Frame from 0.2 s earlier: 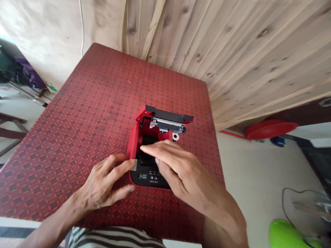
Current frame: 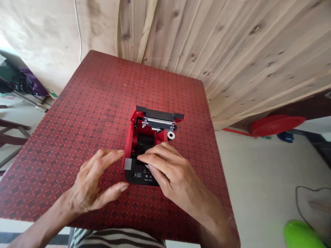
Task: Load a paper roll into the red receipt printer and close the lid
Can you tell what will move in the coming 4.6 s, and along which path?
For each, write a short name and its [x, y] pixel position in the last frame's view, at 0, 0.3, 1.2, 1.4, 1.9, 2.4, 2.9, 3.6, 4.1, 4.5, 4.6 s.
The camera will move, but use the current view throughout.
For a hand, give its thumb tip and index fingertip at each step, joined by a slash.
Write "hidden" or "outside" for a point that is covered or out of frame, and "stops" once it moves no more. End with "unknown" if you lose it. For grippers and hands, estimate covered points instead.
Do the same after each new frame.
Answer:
red receipt printer's black lid: [158, 118] [158, 118] [152, 139] [152, 140] [158, 118] stops
black paper roll with wide white core: [145, 143] [147, 145] hidden hidden hidden hidden hidden [145, 147] [141, 145] [181, 172] [197, 185]
left hand: [124, 180]/[122, 152] [150, 131]/[148, 87] [154, 201]/[154, 158] [152, 198]/[153, 158] [129, 186]/[127, 166] [131, 180]/[129, 164] [133, 179]/[128, 164] [128, 179]/[128, 164] stops
right hand: [148, 165]/[136, 161] [153, 163]/[143, 163] [159, 179]/[148, 171] [157, 179]/[152, 170] [172, 177]/[166, 173] [169, 174]/[162, 173] [169, 175]/[162, 172] [160, 157]/[152, 149] [144, 144]/[140, 144] [175, 176]/[174, 164] [186, 187]/[188, 173]

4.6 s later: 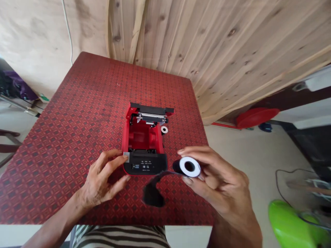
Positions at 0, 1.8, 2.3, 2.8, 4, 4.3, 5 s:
red receipt printer's black lid: [151, 113] [151, 113] [151, 113] [151, 113] [151, 130] [149, 132] [151, 113]
black paper roll with wide white core: [188, 167] [169, 167] stops
black paper roll with narrow white core: [164, 130] hidden [140, 138] [138, 139] hidden hidden hidden
left hand: [126, 173]/[126, 157] [131, 173]/[126, 155] [131, 174]/[128, 157] [130, 173]/[128, 156] [148, 164]/[148, 128] [145, 188]/[148, 145] [140, 189]/[139, 146]

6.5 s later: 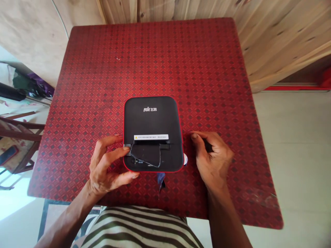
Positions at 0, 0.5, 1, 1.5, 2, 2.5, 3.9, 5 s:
black paper roll with wide white core: [185, 159] [185, 159] [185, 159] [185, 159] [185, 159] [185, 159] [186, 143] [142, 130]
black paper roll with narrow white core: hidden [145, 130] [139, 125] [225, 105] [177, 110] [180, 108] stops
left hand: [137, 170]/[127, 148] [135, 168]/[127, 150] [131, 166]/[126, 150] [131, 164]/[126, 149] [131, 162]/[126, 148] [131, 162]/[126, 148] [132, 166]/[127, 150] [132, 167]/[129, 151]
right hand: [194, 135]/[189, 136] [174, 136]/[164, 132] [144, 124]/[139, 126] [216, 112]/[223, 99] [173, 114]/[174, 109] [195, 140]/[192, 127] [179, 165]/[174, 139] [158, 126]/[146, 127]

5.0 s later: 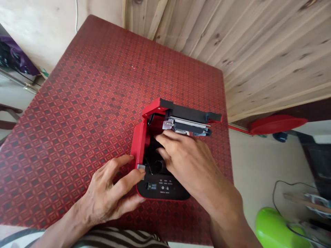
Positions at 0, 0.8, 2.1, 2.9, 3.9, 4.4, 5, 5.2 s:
red receipt printer's black lid: [184, 118] [184, 118] [184, 118] [184, 118] [173, 142] [174, 143] [182, 117] [182, 117]
black paper roll with wide white core: [154, 149] [170, 151] [166, 151] [177, 158] hidden hidden hidden hidden
left hand: [140, 191]/[141, 172] [175, 155]/[169, 102] [159, 145]/[151, 139] [194, 182]/[196, 162] [166, 227]/[172, 163] [163, 222]/[172, 168] [142, 197]/[143, 170] [140, 195]/[144, 171]
right hand: [168, 147]/[155, 145] [181, 186]/[165, 184] [203, 215]/[175, 191] [200, 214]/[177, 192] [189, 224]/[168, 198] [179, 209]/[177, 196] [188, 191]/[192, 172] [189, 190]/[191, 170]

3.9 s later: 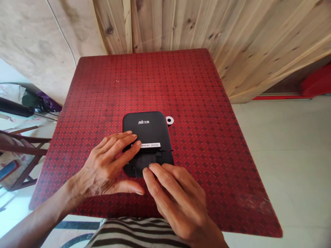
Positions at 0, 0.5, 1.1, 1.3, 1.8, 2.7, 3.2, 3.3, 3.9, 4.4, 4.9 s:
red receipt printer's black lid: [146, 130] [146, 131] [142, 110] stops
black paper roll with wide white core: hidden hidden hidden hidden hidden [137, 136] [146, 140] [148, 141] [164, 148] [181, 167] [179, 167]
left hand: [144, 193]/[143, 145] [142, 190]/[142, 148] [130, 177]/[125, 155] [129, 176]/[125, 156] [131, 175]/[126, 156] [129, 175]/[125, 158] [126, 175]/[125, 159] [126, 175]/[126, 159] [126, 172]/[123, 157] [127, 168]/[121, 154] [126, 170]/[122, 154]
right hand: [155, 185]/[144, 172] [153, 179]/[146, 167] [172, 169]/[173, 152] [172, 168]/[172, 150] [172, 167]/[171, 150] [173, 154]/[166, 146] [143, 132]/[137, 132] [144, 132]/[137, 131] [161, 154]/[157, 143] [174, 169]/[175, 163] [183, 133]/[182, 124]

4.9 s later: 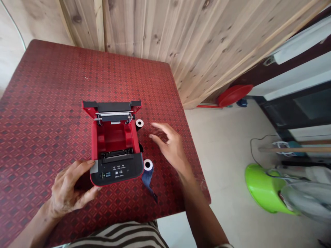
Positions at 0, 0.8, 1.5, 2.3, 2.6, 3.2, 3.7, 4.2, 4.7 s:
red receipt printer's black lid: [112, 111] [112, 111] [112, 111] [112, 111] [112, 111] [112, 111] [112, 111] [116, 113] [117, 124]
black paper roll with narrow white core: [139, 125] [147, 140] [115, 145] [114, 140] [116, 141] [104, 142] [110, 145] [113, 145] [115, 150]
left hand: [96, 178]/[91, 161] [97, 182]/[94, 161] [96, 186]/[95, 166] [95, 184]/[95, 165] [94, 184]/[95, 165] [96, 183]/[96, 163] [81, 155]/[80, 133] [89, 98]/[106, 96] [90, 159]/[104, 114]
right hand: [151, 135]/[151, 126] [145, 154]/[137, 134] [113, 151]/[108, 143] [116, 143]/[110, 142] [117, 140]/[113, 143] [101, 171]/[96, 163] [123, 172]/[109, 172] [132, 175]/[115, 174] [131, 183]/[117, 175]

